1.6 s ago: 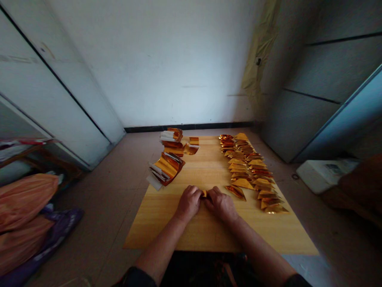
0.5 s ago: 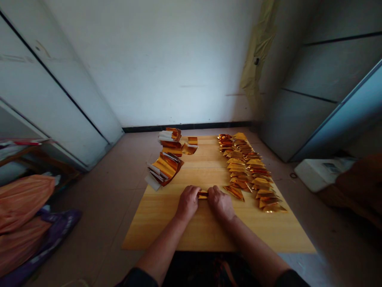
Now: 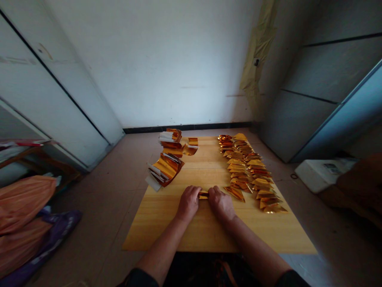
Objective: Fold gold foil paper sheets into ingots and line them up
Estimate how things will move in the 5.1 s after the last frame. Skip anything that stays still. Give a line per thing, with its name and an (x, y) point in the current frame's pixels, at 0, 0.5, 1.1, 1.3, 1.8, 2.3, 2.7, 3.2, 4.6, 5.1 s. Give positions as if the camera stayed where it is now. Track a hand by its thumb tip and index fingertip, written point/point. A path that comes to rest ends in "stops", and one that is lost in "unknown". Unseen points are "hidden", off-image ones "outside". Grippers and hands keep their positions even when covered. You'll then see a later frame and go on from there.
gold foil ingot: (204, 195) (204, 192) (206, 184) (208, 182) (238, 144) (238, 137) stops
left hand: (194, 194)/(203, 190) (196, 193)/(198, 186) (197, 184)/(198, 181) (199, 182)/(200, 180) (196, 181)/(196, 177) (196, 183)/(198, 182) (196, 183)/(198, 183) (197, 184)/(198, 182) (195, 183)/(197, 183) (195, 172)/(196, 171)
right hand: (212, 194)/(210, 196) (214, 192)/(213, 194) (214, 185)/(213, 181) (219, 184)/(216, 185) (244, 149)/(242, 148) (241, 141)/(242, 140) (242, 139)/(243, 138) (253, 136)/(253, 135) (233, 136)/(232, 137) (218, 144)/(220, 146)

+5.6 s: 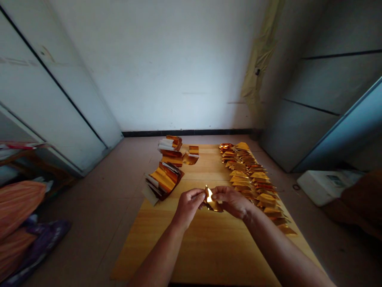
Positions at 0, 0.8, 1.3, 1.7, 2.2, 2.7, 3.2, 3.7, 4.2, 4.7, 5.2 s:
gold foil ingot: (211, 199) (204, 200) (201, 201) (205, 200) (205, 201) (207, 201) (211, 202) (208, 202) (206, 200) (206, 203) (205, 204)
left hand: (206, 193)/(207, 194) (203, 196)/(202, 199) (203, 197)/(202, 205) (200, 194)/(200, 199) (201, 195)/(200, 199) (201, 195)/(201, 199) (204, 200)/(205, 201) (203, 201)/(204, 204) (204, 200)/(203, 200) (202, 200)/(201, 195) (204, 204)/(203, 194)
right hand: (213, 199)/(212, 198) (209, 198)/(205, 199) (208, 204)/(203, 197) (220, 191)/(214, 188) (213, 202)/(213, 194) (214, 204)/(211, 196) (216, 204)/(218, 201) (215, 202)/(217, 204) (214, 202)/(215, 206) (211, 208)/(215, 209) (213, 208)/(215, 208)

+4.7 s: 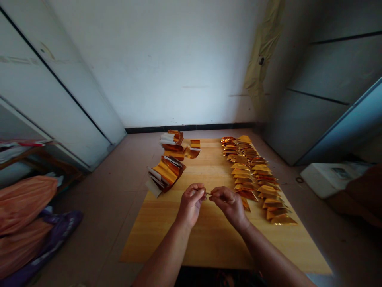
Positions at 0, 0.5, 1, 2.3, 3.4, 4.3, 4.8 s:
left hand: (203, 191)/(202, 186) (205, 195)/(204, 185) (201, 201)/(205, 187) (203, 197)/(206, 198) (210, 200)/(208, 203) (209, 198)/(206, 205) (209, 199)/(206, 199)
right hand: (212, 198)/(215, 199) (214, 198)/(216, 199) (209, 199)/(211, 202) (212, 194)/(212, 200) (214, 192)/(211, 197) (205, 193)/(202, 194) (209, 191)/(207, 197)

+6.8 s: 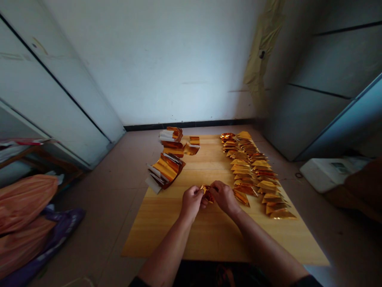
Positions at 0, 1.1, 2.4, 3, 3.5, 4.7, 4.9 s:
gold foil ingot: (205, 191) (203, 184) (205, 177) (216, 137) stops
left hand: (206, 188)/(204, 193) (206, 188)/(203, 192) (204, 180)/(202, 184) (201, 186)/(200, 189) (201, 186)/(200, 189) (202, 189)/(201, 189) (205, 191)/(204, 190)
right hand: (211, 188)/(210, 191) (208, 185)/(206, 187) (218, 175)/(216, 180) (223, 136)/(223, 137) (220, 135)/(222, 135) (257, 164)/(252, 164) (258, 184)/(255, 185)

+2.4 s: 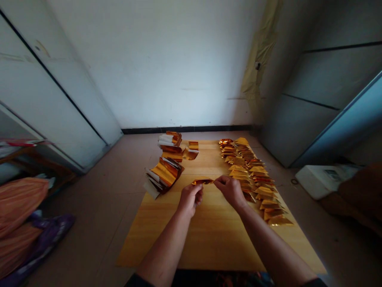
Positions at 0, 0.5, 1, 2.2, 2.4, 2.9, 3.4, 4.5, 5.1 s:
gold foil ingot: (204, 182) (214, 142) stops
partly folded gold foil sheet: (249, 197) (249, 197) (249, 197) (249, 197) (249, 197) (243, 194) (218, 196) (206, 205) (205, 208)
left hand: (203, 185)/(201, 189) (200, 192)/(198, 194) (200, 191)/(199, 194) (201, 194)/(200, 194) (203, 196)/(202, 195) (203, 196)/(202, 195) (208, 193)/(212, 194) (199, 203)/(204, 200) (197, 205)/(202, 206)
right hand: (216, 181)/(215, 185) (221, 141)/(222, 142) (218, 140)/(220, 141) (254, 170)/(250, 170) (256, 189)/(253, 191) (251, 195)/(251, 197) (230, 205)/(225, 203) (215, 207)/(211, 200) (213, 206)/(211, 208)

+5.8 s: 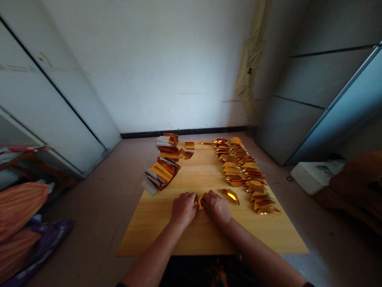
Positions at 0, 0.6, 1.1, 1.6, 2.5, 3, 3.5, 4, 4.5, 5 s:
left hand: (195, 205)/(196, 199) (194, 206)/(196, 206) (195, 203)/(195, 203) (193, 200)/(195, 201) (190, 207)/(195, 208) (190, 213)/(195, 210) (188, 215)/(193, 211) (193, 203)/(195, 201) (193, 201)/(195, 200) (188, 200)/(191, 200)
right hand: (204, 200)/(205, 202) (206, 199)/(203, 193) (207, 199)/(207, 198) (205, 200)/(205, 198) (203, 203)/(203, 206) (199, 201)/(200, 198) (205, 202)/(202, 200) stops

